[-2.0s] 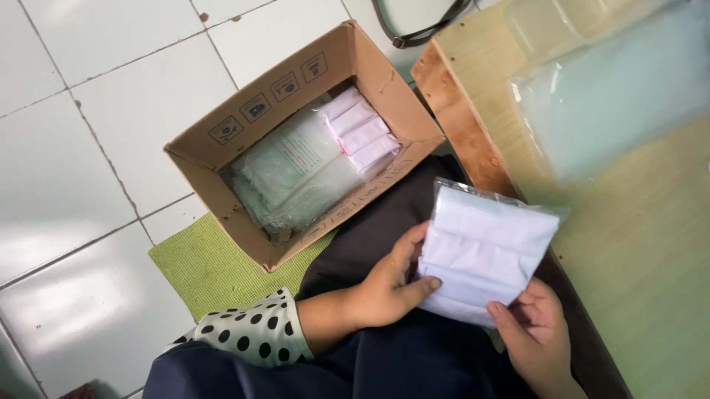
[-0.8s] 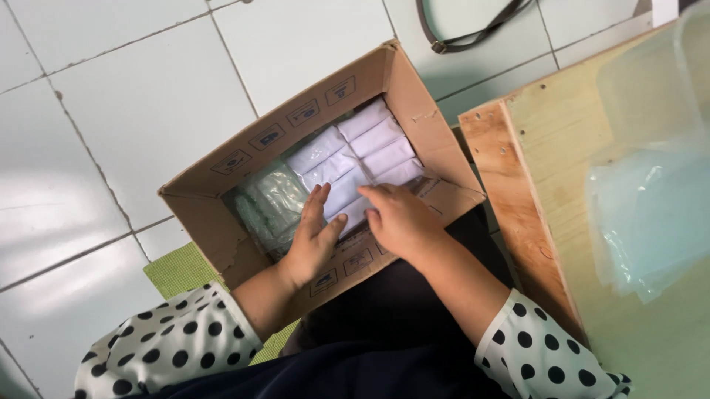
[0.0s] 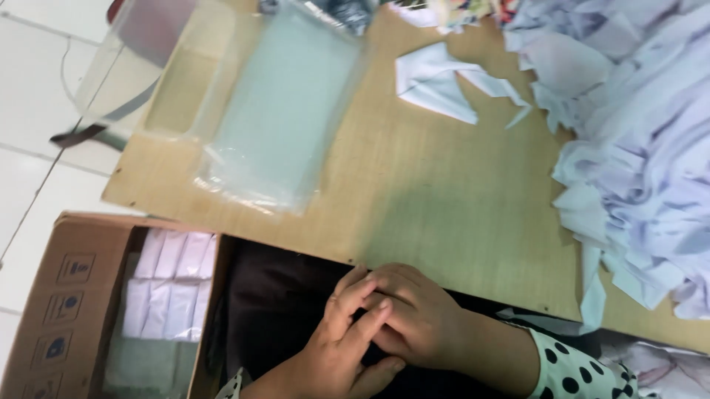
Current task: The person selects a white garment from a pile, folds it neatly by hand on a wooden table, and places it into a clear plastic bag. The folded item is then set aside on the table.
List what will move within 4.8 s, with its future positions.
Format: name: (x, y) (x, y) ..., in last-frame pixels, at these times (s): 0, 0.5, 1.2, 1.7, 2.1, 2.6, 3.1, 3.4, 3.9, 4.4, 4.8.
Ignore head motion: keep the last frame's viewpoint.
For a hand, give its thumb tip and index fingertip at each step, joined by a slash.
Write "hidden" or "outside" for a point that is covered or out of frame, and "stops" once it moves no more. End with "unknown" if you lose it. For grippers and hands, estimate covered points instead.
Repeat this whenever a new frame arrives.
left hand: (402, 358)/(387, 303) (581, 241)/(610, 195) (546, 189)/(566, 154) (536, 188)/(560, 154) (547, 173)/(559, 143) (533, 196)/(549, 182) (529, 200)/(545, 189) (528, 200)/(540, 189) (539, 129)/(543, 122) (545, 149)/(541, 140) (546, 151)/(546, 140)
right hand: (365, 321)/(356, 302) (562, 201)/(555, 192) (556, 157)/(553, 167) (533, 169)/(535, 170) (547, 158)/(549, 161) (623, 178)/(637, 159) (615, 154)/(639, 142) (658, 151)/(655, 151) (558, 147)/(556, 147) outside (667, 102)/outside

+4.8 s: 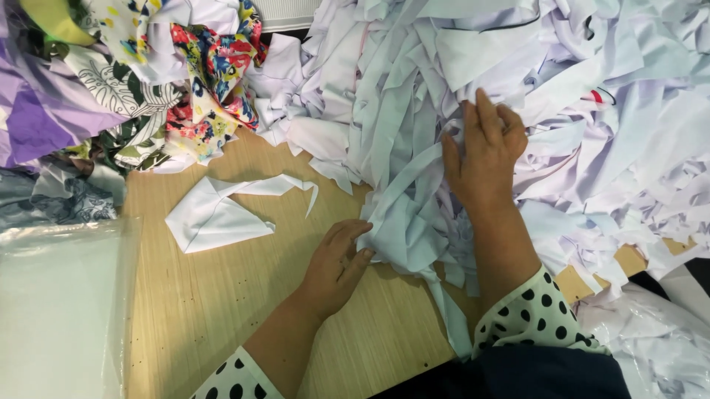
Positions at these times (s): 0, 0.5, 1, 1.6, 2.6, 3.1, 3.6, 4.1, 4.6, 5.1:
wide white fabric panel: hidden hidden hidden (546, 221) (546, 221) (546, 221) (546, 221) (525, 220) (533, 225) (575, 216)
left hand: (366, 245)/(370, 223) (361, 243)/(368, 224) (361, 243)/(368, 226) (371, 257)/(375, 240) (376, 276)/(383, 254) (375, 274)/(383, 254) (411, 283)/(415, 240) (415, 257)/(419, 216) (415, 255)/(417, 218) (421, 260)/(424, 223)
right hand: (450, 131)/(467, 104) (404, 186)/(404, 172) (463, 147)/(476, 127) (433, 204)/(437, 199) (438, 236)/(429, 235) (437, 239)/(427, 238) (426, 245)/(416, 241) (537, 245)/(540, 207) (543, 244)/(543, 224) (589, 251)/(615, 221)

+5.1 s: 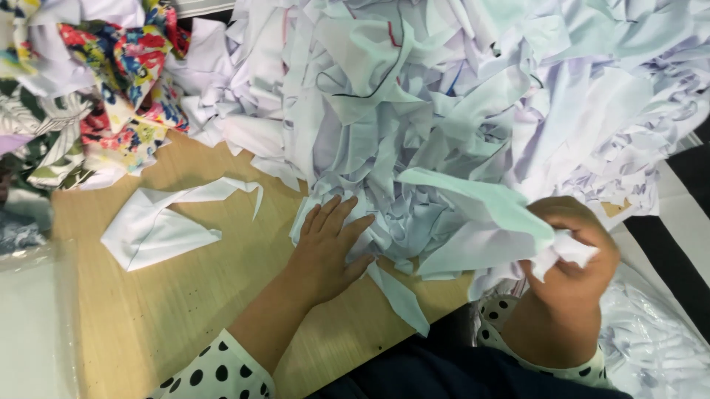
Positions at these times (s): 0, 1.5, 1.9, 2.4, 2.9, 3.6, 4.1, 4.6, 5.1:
wide white fabric panel: (494, 222) (229, 250) (237, 247) (192, 258) (259, 320) (281, 318) (247, 294) (210, 268) (222, 292)
left hand: (371, 257)/(372, 220) (221, 244)/(208, 225) (221, 247)/(218, 238) (174, 228)/(172, 226) (292, 375)/(299, 374) (276, 294)/(269, 262) (223, 252)/(213, 252) (160, 246)/(157, 234) (157, 264)/(149, 232)
right hand: (516, 245)/(537, 217) (277, 272)/(262, 238) (300, 211)/(300, 206) (291, 212)/(284, 202) (299, 202)/(288, 196) (281, 184)/(287, 161) (264, 230)/(264, 228) (272, 315)/(272, 288) (300, 387)/(298, 369)

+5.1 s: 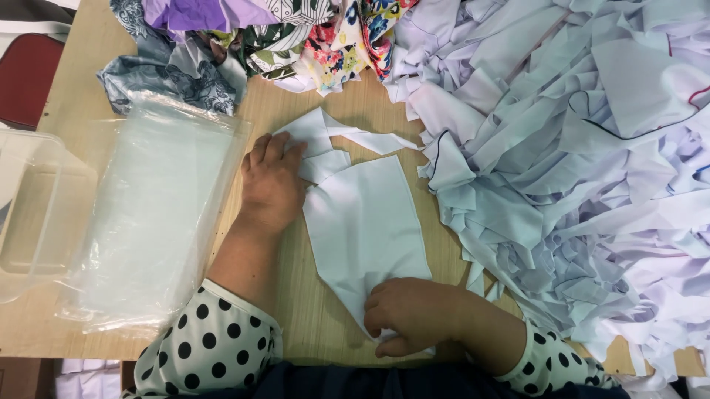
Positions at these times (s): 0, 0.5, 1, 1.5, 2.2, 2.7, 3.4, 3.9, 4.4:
white fabric scrap with long tail: (312, 139) (326, 141) (350, 113) (340, 105) stops
wide white fabric panel: (366, 238) (370, 265) (373, 262) (379, 240) (381, 224) (400, 235) (398, 246) (400, 240) (399, 233)
left hand: (293, 178)/(301, 147) (307, 150)/(307, 146) (326, 137)/(327, 121) (316, 163)/(312, 155) (324, 171)/(321, 165) (383, 178)/(384, 156) (362, 193)/(366, 179) (369, 210)/(371, 183) (372, 215)/(372, 185)
right hand: (382, 356)/(381, 338) (382, 235)/(381, 226) (401, 180)/(400, 172) (411, 147)/(416, 143) (330, 280)/(333, 272) (383, 275)/(379, 272) (398, 181)/(404, 170) (415, 156)/(419, 151) (397, 297)/(393, 287)

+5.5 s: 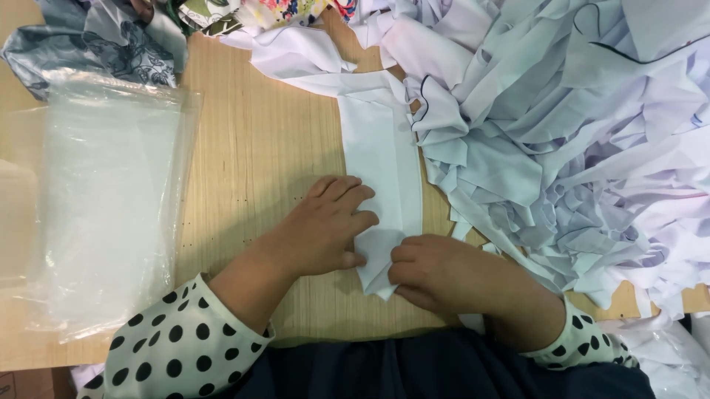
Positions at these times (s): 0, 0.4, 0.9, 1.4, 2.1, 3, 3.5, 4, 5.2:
wide white fabric panel: (380, 188) (376, 174) (393, 175) (394, 215) (395, 224) (376, 212) (373, 208) (374, 206) (392, 195)
left hand: (361, 262)/(368, 224) (351, 259)/(358, 228) (362, 272)/(360, 254) (356, 297)/(349, 288) (355, 232)/(356, 189) (354, 304)/(352, 296) (354, 282)/(345, 275) (345, 254)/(353, 236) (347, 252)/(345, 242)
right hand: (397, 289)/(398, 285) (397, 221)/(395, 214) (406, 268)/(402, 256) (390, 296)/(392, 291) (395, 200)/(396, 177) (396, 309)/(394, 287) (397, 270)/(402, 268) (393, 245)/(400, 241) (440, 230)/(444, 224)

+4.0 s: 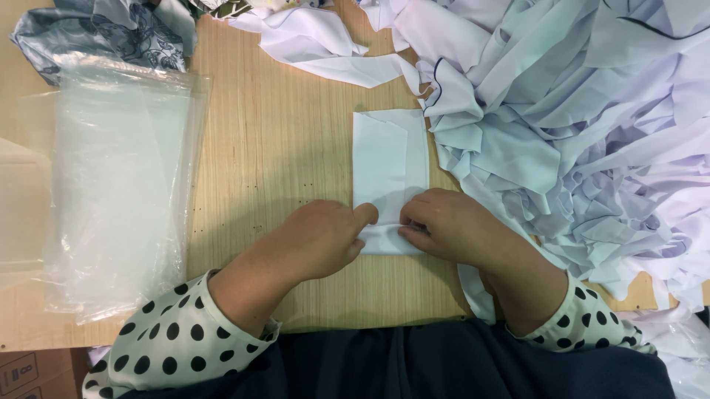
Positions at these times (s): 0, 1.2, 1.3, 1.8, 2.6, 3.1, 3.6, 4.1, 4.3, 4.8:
white fabric scrap with long tail: (311, 41) (311, 41) (311, 41) (311, 41) (306, 47) (278, 82) (306, 126) (272, 93) (273, 96) (301, 114)
wide white fabric panel: (390, 183) (409, 172) (411, 170) (390, 190) (264, 222) (276, 216) stops
left hand: (355, 241)/(362, 223) (356, 239)/(353, 229) (357, 237)/(353, 227) (356, 236)/(356, 227) (358, 208)/(358, 201) (331, 170)/(328, 136) (313, 161)/(324, 154) (235, 108)/(250, 112) (238, 108)/(244, 111) (321, 155)/(307, 159)
right hand: (403, 232)/(409, 229) (451, 217)/(455, 211) (464, 223)/(465, 217) (459, 214)/(462, 209) (402, 79)/(410, 71) (368, 182)/(364, 185) (370, 252)/(362, 255) (386, 89)/(382, 61) (409, 74)/(407, 58) (315, 188)/(315, 169)

